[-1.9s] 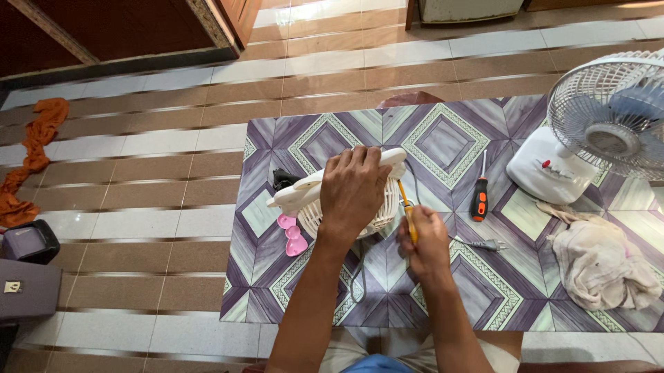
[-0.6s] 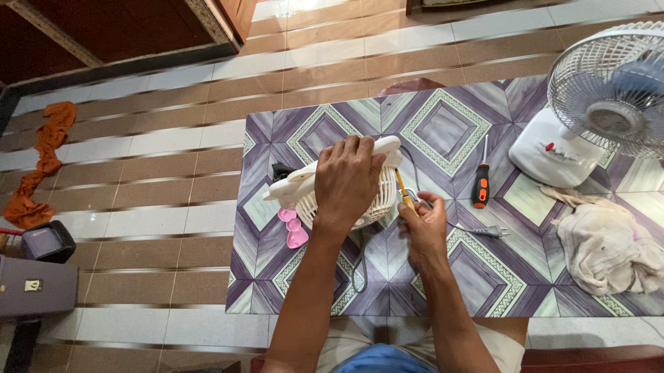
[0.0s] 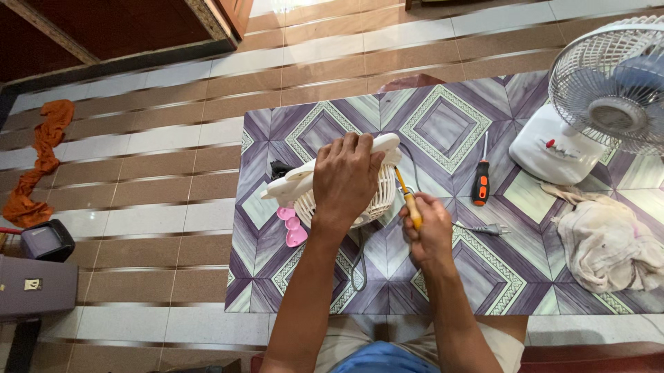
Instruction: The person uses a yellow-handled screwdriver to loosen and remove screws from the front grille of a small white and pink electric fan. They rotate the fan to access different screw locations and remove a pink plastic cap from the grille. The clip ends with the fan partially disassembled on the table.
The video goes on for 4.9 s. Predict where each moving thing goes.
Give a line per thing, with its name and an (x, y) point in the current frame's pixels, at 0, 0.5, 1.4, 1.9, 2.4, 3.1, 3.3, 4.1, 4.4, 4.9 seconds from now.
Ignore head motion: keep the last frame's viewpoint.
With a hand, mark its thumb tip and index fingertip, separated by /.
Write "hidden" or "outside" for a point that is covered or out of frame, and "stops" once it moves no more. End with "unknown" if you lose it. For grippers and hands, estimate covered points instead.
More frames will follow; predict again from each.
small white and pink fan: (333, 182) (333, 181) (334, 181) (334, 182) (333, 181) (338, 180) (335, 177) (363, 166) (369, 160) (381, 170)
yellow-handled screwdriver: (409, 199) (405, 199) (410, 194) (404, 198) (411, 195) (422, 196) (428, 196) (379, 223) (356, 206) (378, 215)
left hand: (384, 152)/(369, 142) (384, 151)/(369, 143) (384, 153)/(369, 141) (382, 153)/(367, 141) (382, 153)/(367, 142) (388, 155)/(372, 140) (377, 157)/(366, 139) (315, 183)/(312, 169) (326, 173)/(320, 161) (345, 184)/(330, 159)
right hand: (418, 198)/(415, 194) (408, 198)/(417, 192) (413, 194)/(431, 184) (402, 199)/(405, 192) (406, 194)/(421, 184) (408, 194)/(408, 198) (411, 194)/(409, 196) (372, 232)/(377, 215) (352, 216)/(356, 195) (386, 216)/(376, 205)

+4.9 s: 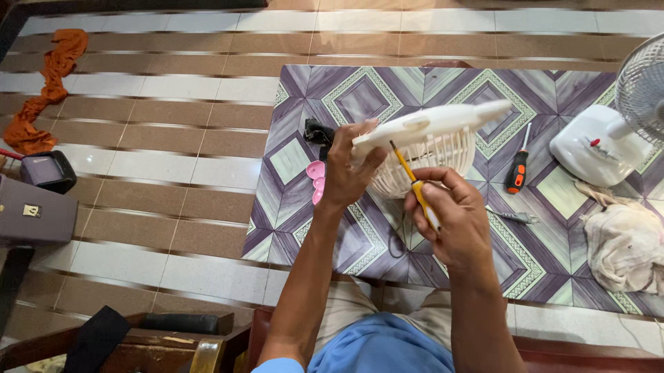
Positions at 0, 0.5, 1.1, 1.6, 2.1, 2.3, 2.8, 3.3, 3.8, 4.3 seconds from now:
small white and pink fan: (425, 141) (425, 151) (431, 154) (425, 151) (415, 149) (409, 143) (401, 138) (410, 142) stops
yellow-handled screwdriver: (416, 186) (418, 208) (431, 211) (422, 204) (416, 201) (418, 195) (429, 203) (442, 198) (445, 199) hidden
left hand: (385, 150)/(372, 122) (392, 171)/(382, 139) (415, 169)/(411, 142) (399, 171)/(396, 142) (393, 167)/(384, 137) (389, 165)/(383, 138) (407, 178)/(420, 153) (427, 182)/(446, 161) stops
right hand: (425, 187)/(414, 176) (429, 204)/(414, 197) (439, 213)/(431, 198) (425, 210)/(447, 190) (423, 198)/(434, 187) (430, 192)/(429, 182) (422, 207)/(426, 204) (440, 199)/(434, 196) (439, 203)/(442, 195) (436, 195)/(434, 191)

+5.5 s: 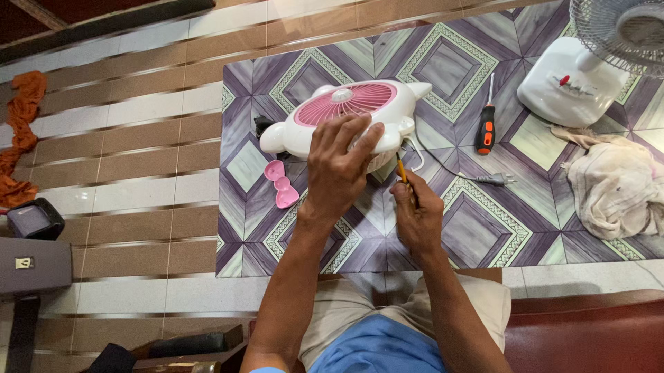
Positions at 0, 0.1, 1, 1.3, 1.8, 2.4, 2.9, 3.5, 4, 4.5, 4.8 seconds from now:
yellow-handled screwdriver: (405, 178) (401, 177) (379, 162) (381, 170) (383, 166) (382, 164) (386, 158) (401, 158) (402, 156) (407, 160) (408, 178)
left hand: (373, 151)/(380, 126) (376, 148)/(378, 122) (360, 137)/(354, 107) (359, 137)/(355, 108) (358, 134)/(351, 105) (360, 137)/(352, 108) (370, 142)/(369, 113) (385, 147)/(387, 119) (389, 153)/(391, 122) (388, 154)/(394, 126) (384, 154)/(383, 124)
right hand: (396, 186)/(397, 170) (395, 185)/(395, 167) (380, 169)/(370, 159) (386, 168)/(371, 170) (379, 174)/(384, 161) (389, 170)/(380, 166) (383, 167)/(379, 166) (393, 160)/(398, 159) (393, 160)/(404, 163) (404, 161)/(411, 160) (397, 177)/(403, 175)

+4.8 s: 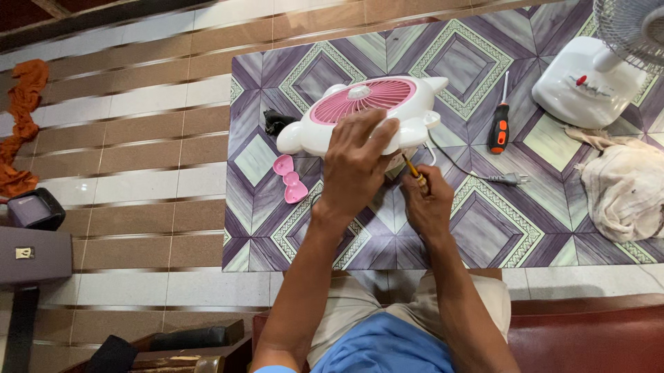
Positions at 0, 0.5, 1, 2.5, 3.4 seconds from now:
small white and pink fan: (363, 116) (365, 122) (387, 137) (387, 110) (387, 109)
yellow-handled screwdriver: (416, 174) (424, 183) hidden (382, 177) (384, 184)
left hand: (394, 150)/(395, 118) (374, 168)/(358, 127) (370, 209)/(352, 167) (357, 134)/(347, 94) (363, 149)/(362, 103)
right hand: (405, 174)/(412, 171) (407, 174)/(408, 177) (451, 166)/(449, 157) (374, 186)/(375, 162) (393, 176)/(371, 172)

